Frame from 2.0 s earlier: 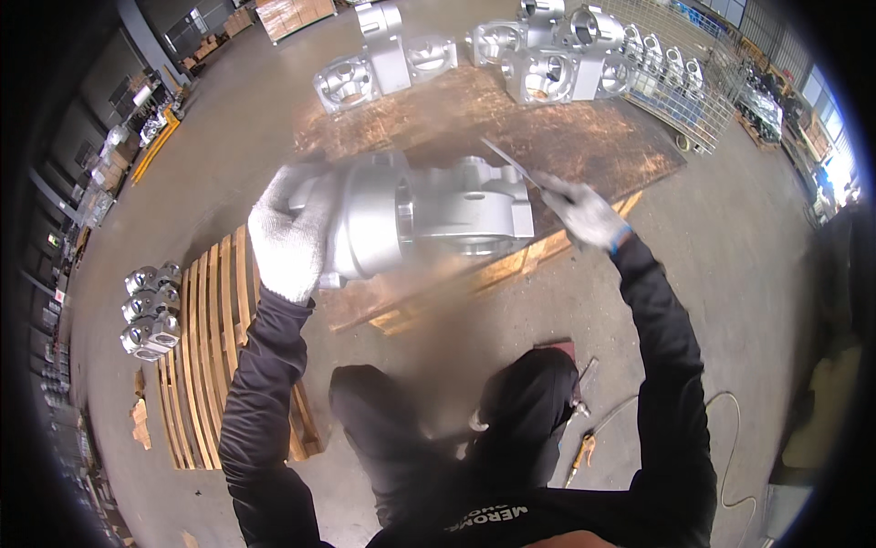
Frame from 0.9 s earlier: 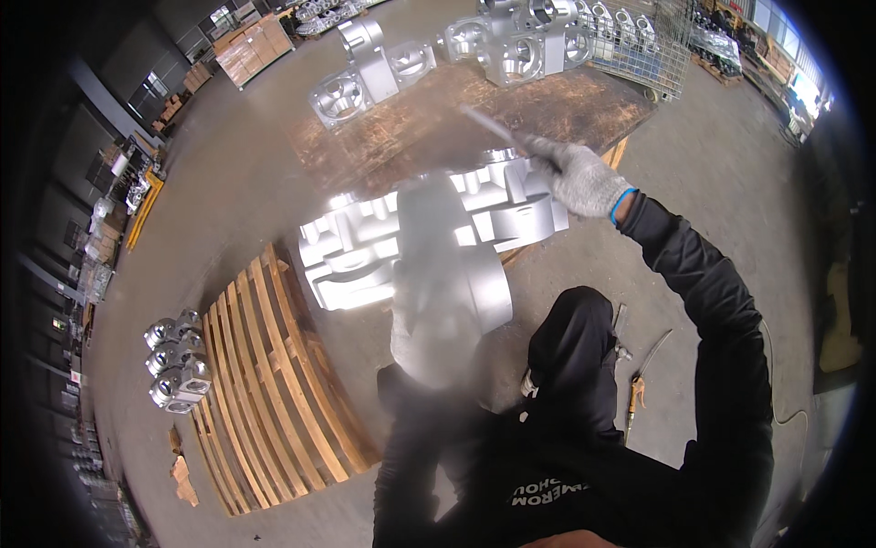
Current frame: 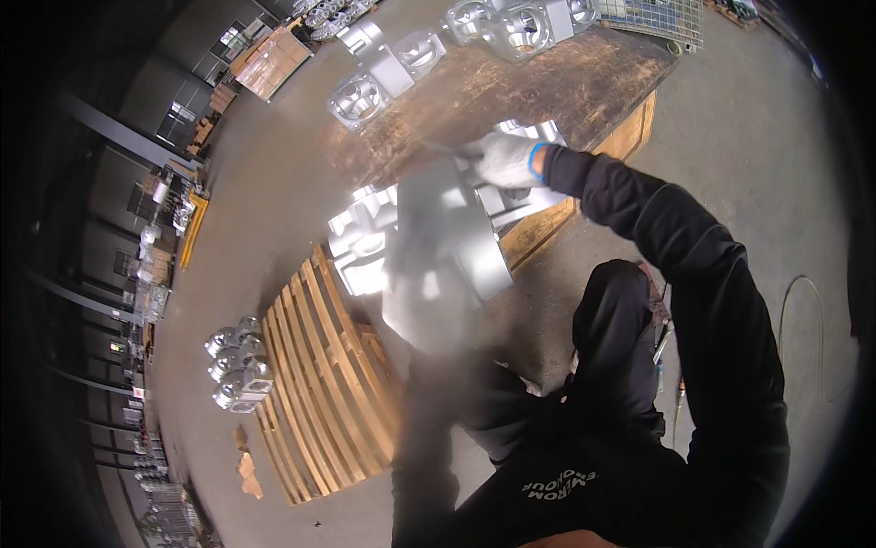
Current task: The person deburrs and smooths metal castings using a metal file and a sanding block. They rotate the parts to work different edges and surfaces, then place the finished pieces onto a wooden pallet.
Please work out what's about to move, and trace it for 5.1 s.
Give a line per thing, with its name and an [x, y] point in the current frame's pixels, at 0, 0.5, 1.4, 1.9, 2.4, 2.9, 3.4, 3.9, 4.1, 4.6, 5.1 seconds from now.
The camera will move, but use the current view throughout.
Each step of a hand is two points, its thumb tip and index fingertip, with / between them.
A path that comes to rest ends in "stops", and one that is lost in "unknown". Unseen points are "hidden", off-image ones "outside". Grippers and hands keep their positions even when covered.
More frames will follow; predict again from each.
silver T-shaped metal casting: [441, 236] [445, 176] [443, 165] [438, 164] [434, 164] [423, 160] [422, 165] [425, 164] [426, 166] [423, 162] [421, 157]
flat metal file: [454, 151] [452, 189] [457, 160] [460, 155] [459, 148] [428, 103] [408, 94] [430, 109] [409, 90] [439, 110] [425, 106]
left hand: [444, 255]/[433, 236] [368, 121]/[368, 121] [363, 113]/[367, 116] [364, 114]/[370, 116] [370, 112]/[375, 117] [365, 107]/[376, 114] [344, 105]/[361, 114] [348, 102]/[365, 117] [349, 99]/[365, 114] [370, 93]/[365, 89] [366, 95]/[369, 96]
right hand: [472, 173]/[466, 163] [457, 255]/[463, 227] [466, 172]/[454, 170] [466, 167]/[456, 172] [466, 160]/[454, 143] [470, 127]/[448, 111] [464, 123]/[437, 103] [481, 134]/[450, 107] [485, 149]/[463, 123] [455, 183]/[460, 144] [461, 166]/[454, 126]

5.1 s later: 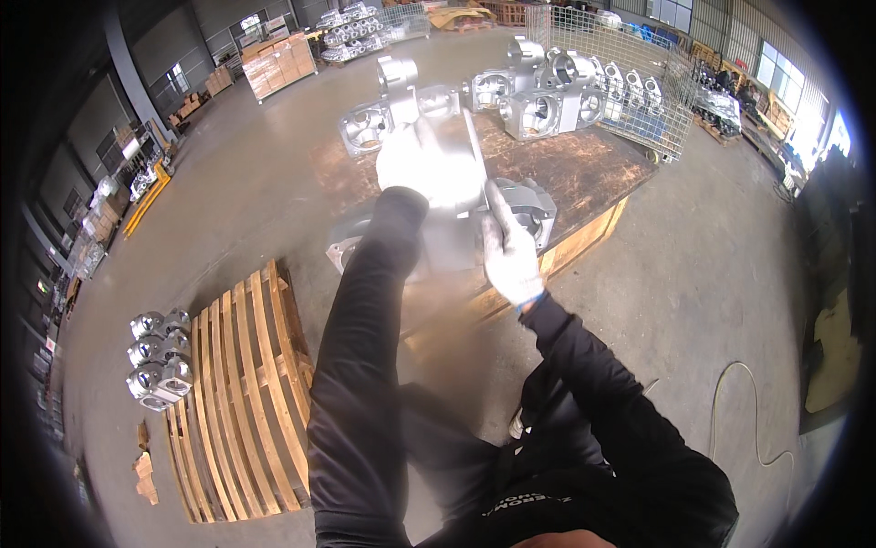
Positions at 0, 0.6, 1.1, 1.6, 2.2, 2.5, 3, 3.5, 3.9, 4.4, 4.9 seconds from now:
silver T-shaped metal casting: [445, 199] [453, 207] [460, 213] [466, 208] [471, 205] [454, 206] [448, 207] [445, 207] [441, 215] [440, 270] [444, 305]
flat metal file: [478, 153] [478, 177] [487, 203] [470, 205] [473, 197] [489, 171] [441, 135] [479, 172] [483, 192] [429, 245] [457, 318]
left hand: [421, 124]/[415, 127] [460, 141]/[450, 124] [480, 164]/[461, 135] [487, 163]/[462, 148] [438, 116]/[432, 108] [407, 140]/[404, 127] [399, 133]/[377, 121] [408, 128]/[377, 117] [391, 170]/[405, 169] [456, 324]/[441, 305] [480, 377]/[487, 357]
right hand: [490, 216]/[496, 180] [465, 243]/[482, 202] [465, 231]/[474, 223] [453, 246]/[445, 233] [482, 208]/[466, 211] [500, 197]/[479, 175] [501, 199]/[482, 173] [468, 239]/[484, 207] [478, 240]/[484, 215] [507, 228]/[482, 220] [486, 298]/[462, 305]

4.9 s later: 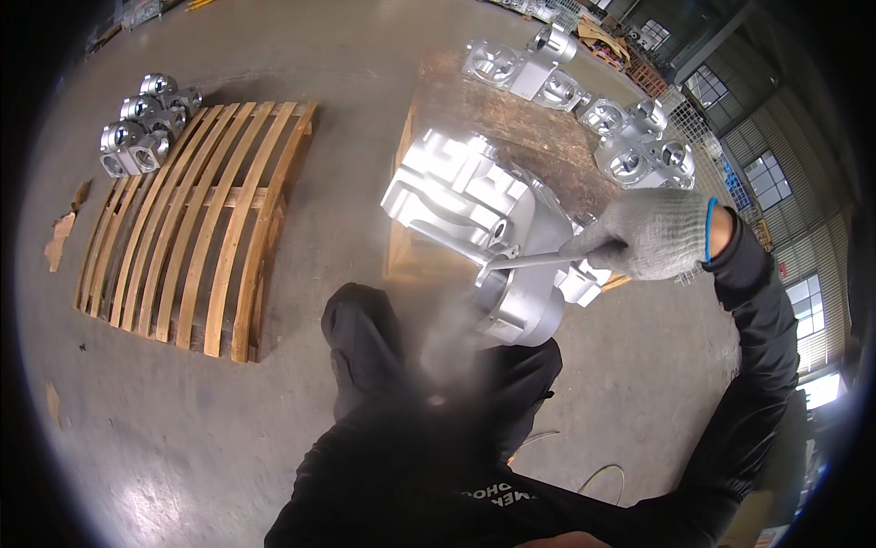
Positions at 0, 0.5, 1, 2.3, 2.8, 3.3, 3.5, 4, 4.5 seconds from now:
silver T-shaped metal casting: [498, 244] [499, 236] [510, 227] [511, 223] [522, 210] [535, 197] [538, 192] [543, 175] [544, 166]
flat metal file: [534, 260] [509, 255] [486, 248] [484, 242] [540, 200] [566, 185] [541, 154] [562, 116] [575, 118]
left hand: [485, 325]/[501, 312] [480, 315]/[486, 292] [496, 292]/[496, 263] [504, 289]/[507, 251] [520, 252]/[517, 231] [535, 218]/[533, 209] [547, 197]/[546, 191] [559, 149]/[552, 142] [549, 156]/[542, 143]
right hand: [574, 263]/[544, 254] [582, 260]/[578, 266] [574, 261]/[536, 247] [579, 245]/[552, 232] [604, 230]/[577, 205] [609, 215]/[590, 194] [611, 198]/[592, 179] [612, 156]/[592, 135] [622, 136]/[604, 126]

